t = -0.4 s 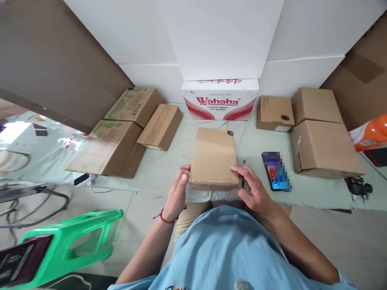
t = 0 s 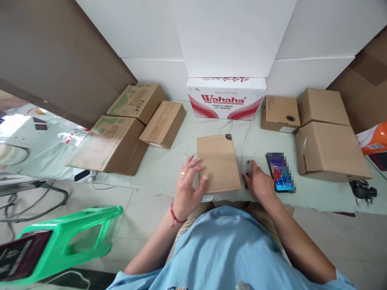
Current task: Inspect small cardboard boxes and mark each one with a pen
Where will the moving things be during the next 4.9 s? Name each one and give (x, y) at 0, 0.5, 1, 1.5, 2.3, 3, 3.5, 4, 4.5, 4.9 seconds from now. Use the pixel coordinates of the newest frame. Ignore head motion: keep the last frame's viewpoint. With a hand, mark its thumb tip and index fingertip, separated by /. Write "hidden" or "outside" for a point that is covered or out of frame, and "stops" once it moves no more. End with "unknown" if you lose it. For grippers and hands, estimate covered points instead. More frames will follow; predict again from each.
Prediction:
brown cardboard box: (219, 164) (219, 166) (218, 168) (218, 168) (219, 167) (220, 167) (219, 164) (200, 158) (223, 165) (223, 165)
black and clear pen: (248, 171) (252, 176) (262, 169) (247, 146) (241, 145) (240, 146) (250, 149) (249, 170) (254, 168) (254, 168)
left hand: (208, 176)/(205, 169) (235, 199)/(233, 186) (243, 210)/(244, 177) (244, 209)/(243, 176) (245, 203)/(241, 171) (245, 205)/(240, 174) (229, 192)/(238, 177) (194, 182)/(187, 153) (220, 194)/(219, 166) (220, 193)/(232, 179)
right hand: (246, 173)/(251, 162) (258, 166)/(258, 171) (257, 167)/(264, 171) (237, 143)/(238, 144) (237, 145)/(235, 147) (237, 146)/(237, 147) (247, 147)/(249, 148) (260, 176)/(260, 167) (270, 181)/(290, 176) (269, 180)/(285, 173)

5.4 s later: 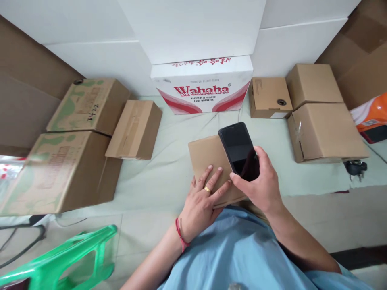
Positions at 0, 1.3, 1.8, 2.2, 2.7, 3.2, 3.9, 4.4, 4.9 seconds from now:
brown cardboard box: (212, 165) (205, 164) (124, 188) (118, 194) stops
taped brown cardboard box: (325, 132) (325, 132) (325, 132) (325, 132) (330, 130) (222, 166) (212, 170) (221, 175) (212, 185)
black smartphone: (239, 151) (280, 160) (279, 160) (282, 162) stops
left hand: (219, 201)/(229, 181) (208, 190)/(196, 160) (130, 195)/(90, 180) (203, 186)/(203, 178) (209, 184)/(210, 176) (189, 186)/(194, 171) (183, 189)/(187, 186) (208, 202)/(201, 182) (165, 192)/(191, 182)
right hand: (232, 171)/(250, 146) (271, 170)/(290, 159) (271, 169)/(283, 156) (308, 152)/(371, 142) (320, 150)/(363, 137) (251, 179)/(237, 173) (238, 215)/(225, 198) (252, 184)/(244, 168) (253, 192)/(245, 178)

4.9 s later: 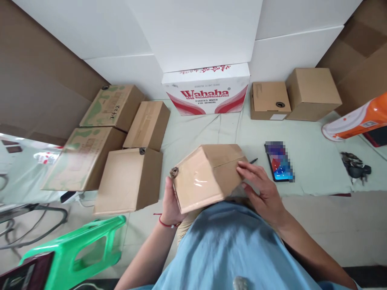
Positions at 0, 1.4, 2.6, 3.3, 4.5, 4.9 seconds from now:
taped brown cardboard box: (207, 176) (211, 187) (214, 184) (220, 183) stops
black and clear pen: (253, 161) (253, 161) (250, 166) (289, 157) (269, 165) (261, 165)
right hand: (244, 184)/(235, 169) (255, 175)/(241, 166) (256, 166)/(252, 166) (283, 153)/(282, 157) (245, 157)/(241, 160) (241, 157)/(239, 158)

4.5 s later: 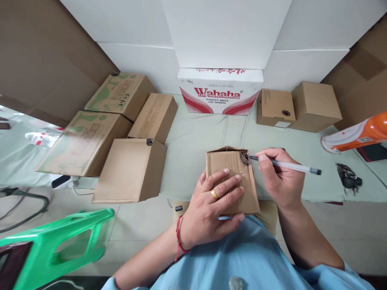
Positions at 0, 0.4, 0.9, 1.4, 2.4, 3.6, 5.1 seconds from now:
taped brown cardboard box: (232, 180) (233, 180) (233, 180) (232, 180) (241, 175) (222, 175) (147, 96)
black and clear pen: (285, 164) (277, 164) (287, 172) (262, 170) hidden hidden (253, 171)
black smartphone: (282, 165) (282, 165) (282, 165) (282, 165) (279, 168) (271, 176) (290, 174)
left hand: (241, 215)/(243, 191) (242, 215)/(244, 191) (242, 215)/(245, 192) (232, 215)/(245, 193) (243, 207)/(254, 186) (229, 210)/(236, 189) (142, 121)/(137, 123)
right hand: (260, 156)/(255, 159) (256, 156)/(253, 156) (262, 161)/(259, 167) (255, 167)/(261, 177) (271, 174)/(286, 170) (255, 191)/(283, 166) (291, 172)/(300, 165)

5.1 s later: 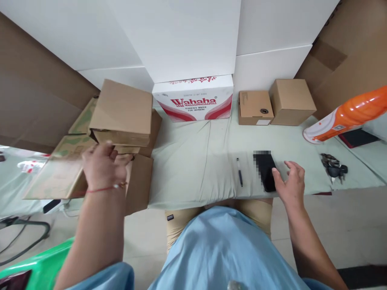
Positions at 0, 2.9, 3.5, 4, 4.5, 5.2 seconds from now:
taped brown cardboard box: (123, 114) (126, 114) (126, 114) (126, 114) (146, 117) (133, 113)
plain brown cardboard box: (292, 101) (217, 146) (199, 148) (208, 151) (203, 150) (203, 150)
left hand: (117, 140)/(115, 141) (136, 143)/(107, 136) (190, 164)/(191, 154) (209, 188)/(205, 169) (181, 143)/(180, 146) (127, 135)/(121, 121)
right hand: (274, 169)/(283, 160) (213, 174)/(233, 150) (218, 162)/(220, 154) (232, 171)/(236, 169) (228, 173)/(231, 169) (232, 172)/(233, 176)

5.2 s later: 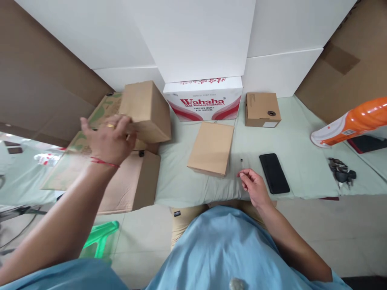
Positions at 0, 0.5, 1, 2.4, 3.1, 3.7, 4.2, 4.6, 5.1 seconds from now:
taped brown cardboard box: (146, 111) (144, 99) stops
plain brown cardboard box: (211, 149) (211, 149) (211, 149) (229, 151) (215, 182) (226, 168) (229, 168) (199, 166) (214, 176)
left hand: (138, 132)/(133, 119) (134, 112)/(124, 100) (175, 139)/(175, 141) (205, 177)/(195, 166) (191, 178)/(197, 175) (187, 178)/(199, 164) (208, 205)/(199, 168) (177, 176)/(178, 168) (211, 198)/(217, 178)
right hand: (238, 173)/(239, 176) (236, 175)/(237, 179) (232, 172)/(231, 174) (247, 184)/(242, 165) (244, 193)/(231, 187) (251, 187)/(252, 167) (254, 180)/(245, 168) (237, 184)/(232, 170) (245, 178)/(249, 181)

